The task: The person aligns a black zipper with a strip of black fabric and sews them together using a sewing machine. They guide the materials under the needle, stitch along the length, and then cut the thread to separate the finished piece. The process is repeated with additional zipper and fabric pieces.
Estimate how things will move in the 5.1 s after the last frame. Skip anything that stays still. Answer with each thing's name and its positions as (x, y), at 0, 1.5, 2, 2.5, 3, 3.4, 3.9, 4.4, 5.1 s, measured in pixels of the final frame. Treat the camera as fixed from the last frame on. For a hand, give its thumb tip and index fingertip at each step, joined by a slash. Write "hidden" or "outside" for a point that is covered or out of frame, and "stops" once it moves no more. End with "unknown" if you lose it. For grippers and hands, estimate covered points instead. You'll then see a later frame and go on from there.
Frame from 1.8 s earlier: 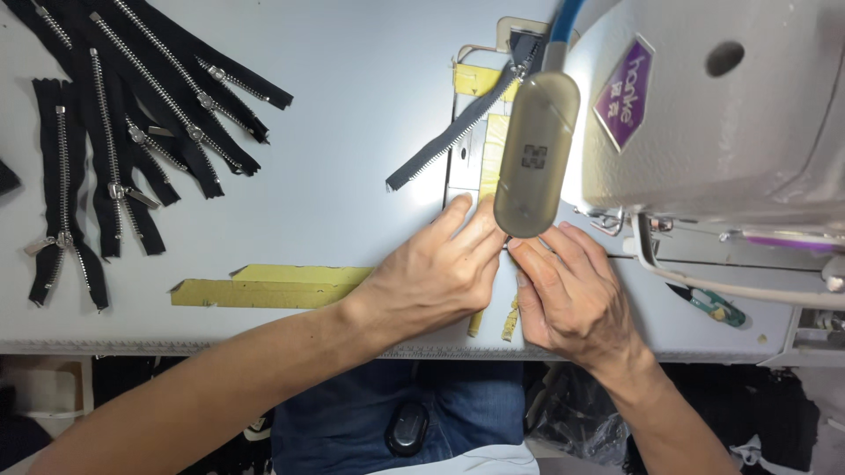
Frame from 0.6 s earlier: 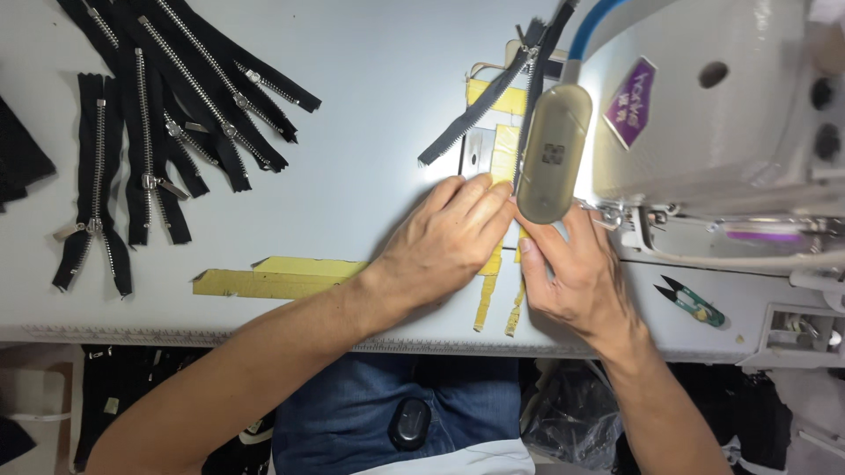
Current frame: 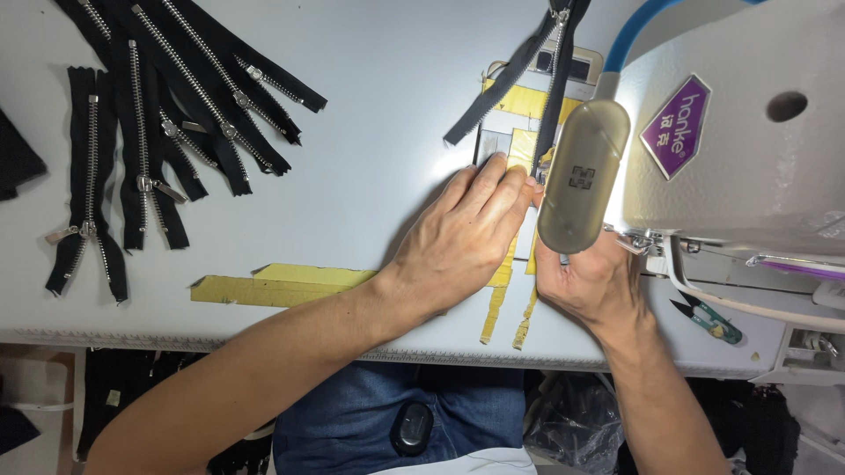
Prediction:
black zipper with metal teeth: (531, 66) (402, 272) (446, 241) (493, 307) (493, 295) (492, 294) (495, 287) stops
left hand: (503, 210)/(531, 186) (334, 341)/(334, 314) (444, 251)/(426, 204) (495, 308)/(486, 255) (497, 314)/(483, 254) (490, 329)/(466, 260) (48, 229)/(21, 217) outside outside
right hand: (546, 222)/(529, 199) outside (470, 276)/(469, 285) (542, 264)/(560, 238) (535, 250)/(543, 230) (528, 237)/(530, 226) (535, 312)/(547, 290) (562, 330)/(562, 315) outside

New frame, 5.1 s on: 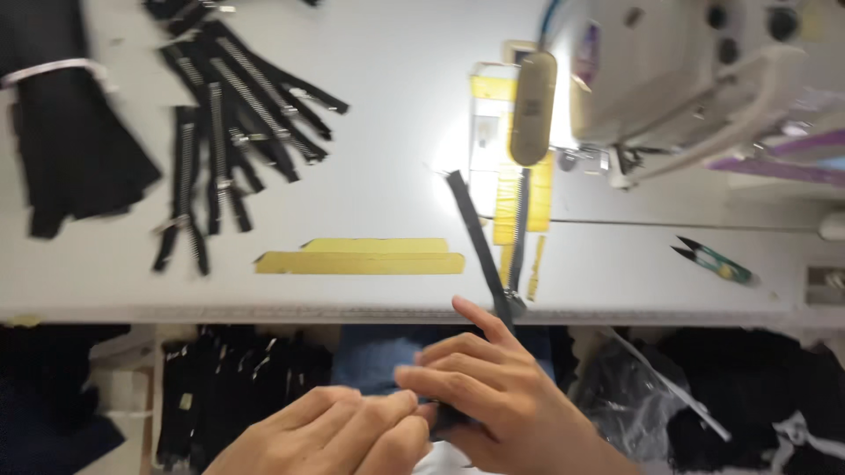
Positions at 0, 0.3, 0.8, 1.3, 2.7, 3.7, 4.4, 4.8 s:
black fabric strip: (429, 409) (563, 386) (626, 254) (616, 250) (609, 247) (627, 252) (645, 251) (628, 252)
left hand: (406, 435)/(411, 428) (520, 357)/(522, 342) (551, 259)/(570, 259) (557, 241)/(566, 239) (558, 224)/(532, 220) (588, 280)/(630, 245) (605, 275)/(627, 238) (609, 267)/(617, 236)
right hand: (434, 402)/(406, 377) (603, 434)/(566, 390) (697, 261)/(677, 248) (683, 268)/(678, 264) (670, 265)/(679, 272) (674, 310)/(651, 262) (696, 317)/(690, 271) (655, 316)/(679, 271)

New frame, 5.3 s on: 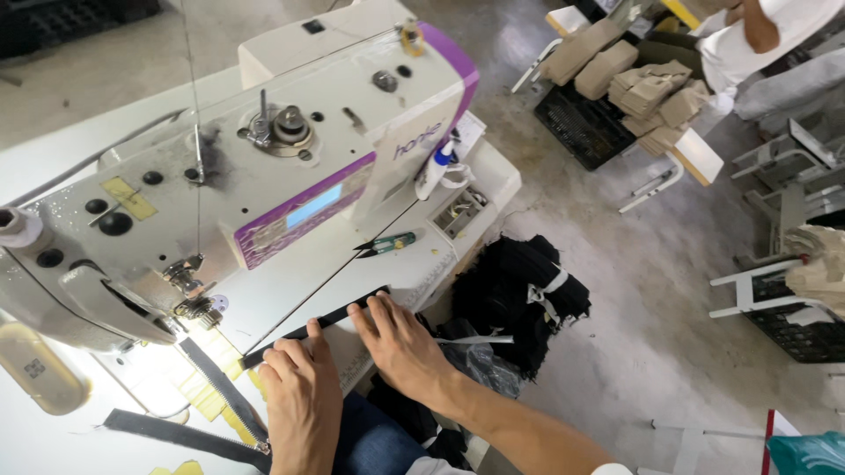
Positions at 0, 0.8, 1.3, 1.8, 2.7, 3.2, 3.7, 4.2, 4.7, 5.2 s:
black zipper with metal teeth: (215, 420) (215, 420) (215, 420) (215, 420) (215, 420) (215, 420) (163, 440) (166, 449) (164, 439) (163, 437)
black fabric strip: (317, 325) (317, 318) (321, 322) (325, 330) (235, 392) (228, 420) (198, 401) (206, 409) stops
left hand: (313, 353)/(307, 322) (276, 346)/(264, 341) (268, 347)/(267, 337) (279, 350)/(281, 365) (224, 403)/(206, 380) (186, 379)/(182, 368) (138, 402)/(147, 380) (146, 398)/(148, 374) (155, 389)/(156, 368) (157, 392)/(161, 377)
right hand: (379, 336)/(354, 306) (375, 338)/(372, 307) (382, 333)/(369, 312) (376, 328)/(338, 297) (287, 418)/(290, 420) (217, 377)/(217, 379) (198, 364)/(205, 361) (198, 358)/(196, 341) (196, 360)/(179, 350) (202, 362)/(175, 350)

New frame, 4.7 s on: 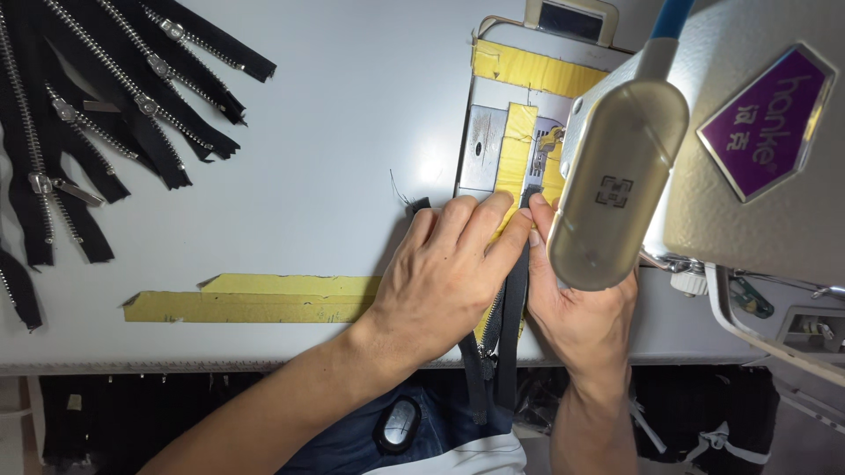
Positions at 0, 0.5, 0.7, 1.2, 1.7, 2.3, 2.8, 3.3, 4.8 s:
black zipper with metal teeth: (488, 310) (491, 310) (495, 311) (501, 315) (499, 314) (511, 315) (498, 312) (504, 316) (496, 313)
black fabric strip: (514, 293) (518, 295) (521, 299) (526, 304) (521, 300) (527, 304) (519, 302) stops
left hand: (504, 233)/(522, 210) (509, 243)/(520, 226) (519, 238)/(524, 211) (501, 230)/(520, 213) (507, 213)/(512, 203) (526, 206)/(514, 207) (499, 212)/(511, 203) (504, 247)/(529, 212) (526, 229)/(537, 189)
right hand: (537, 230)/(538, 204) (537, 236)/(540, 203) (545, 236)/(544, 228) (549, 249)/(544, 240) (548, 251)/(543, 248) (553, 248)/(541, 227) (551, 252)/(536, 240) (548, 249)/(534, 242) (546, 239)/(535, 220)

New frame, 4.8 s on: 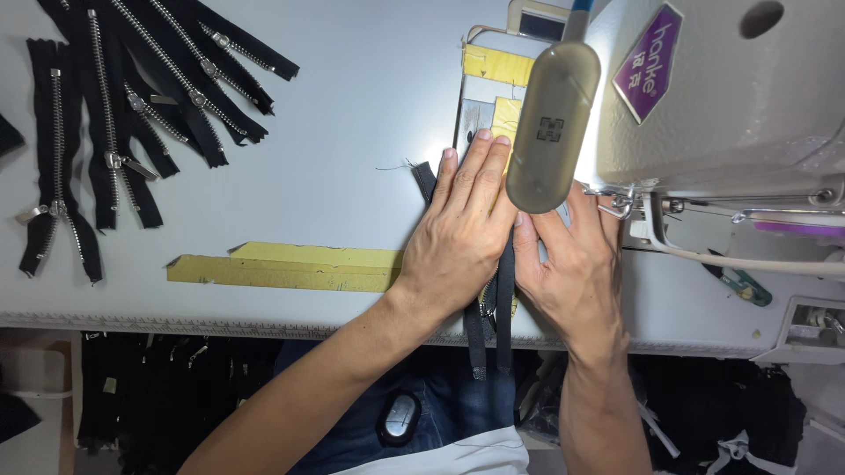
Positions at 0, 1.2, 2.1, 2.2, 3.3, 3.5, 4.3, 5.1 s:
black zipper with metal teeth: (483, 274) (487, 272) (489, 276) (489, 275) (474, 244) (475, 261) (483, 264) (503, 271)
black fabric strip: (506, 267) (507, 267) (506, 268) (505, 267) (513, 240) (544, 258) (534, 268) (533, 278)
left hand: (510, 203)/(519, 168) (514, 192)/(523, 155) (515, 198)/(519, 153) (515, 196)/(516, 155) (472, 313)/(485, 284) (490, 340)/(492, 298) (472, 338)/(496, 328) (525, 325)/(531, 336)
right hand: (528, 211)/(518, 196) (532, 209)/(520, 192) (526, 205)/(518, 180) (524, 205)/(517, 179) (494, 311)/(511, 284) (546, 304)/(551, 298) (553, 344)/(578, 333) (522, 380)/(541, 386)

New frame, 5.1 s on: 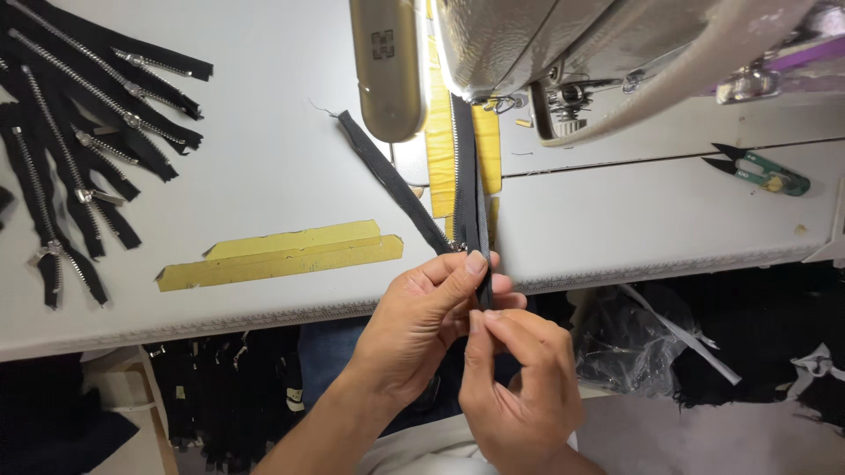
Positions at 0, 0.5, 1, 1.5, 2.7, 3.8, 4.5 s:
black zipper with metal teeth: (442, 211) (444, 214) (426, 212) (418, 196) (425, 199) (430, 203) (427, 219)
black fabric strip: (475, 211) (467, 209) (464, 212) (451, 196) (457, 212) (456, 211) (447, 210)
left hand: (479, 262)/(493, 273) (472, 282)/(490, 291) (487, 290)/(491, 307) (429, 243)/(437, 228) (447, 274)/(462, 268) (446, 283)/(458, 274) (421, 170)/(439, 149)
right hand: (479, 318)/(494, 320) (545, 297)/(559, 281) (480, 232)/(461, 212) (455, 229)/(456, 216) (465, 235)/(456, 212) (467, 228)/(454, 212) (454, 239)/(446, 219)

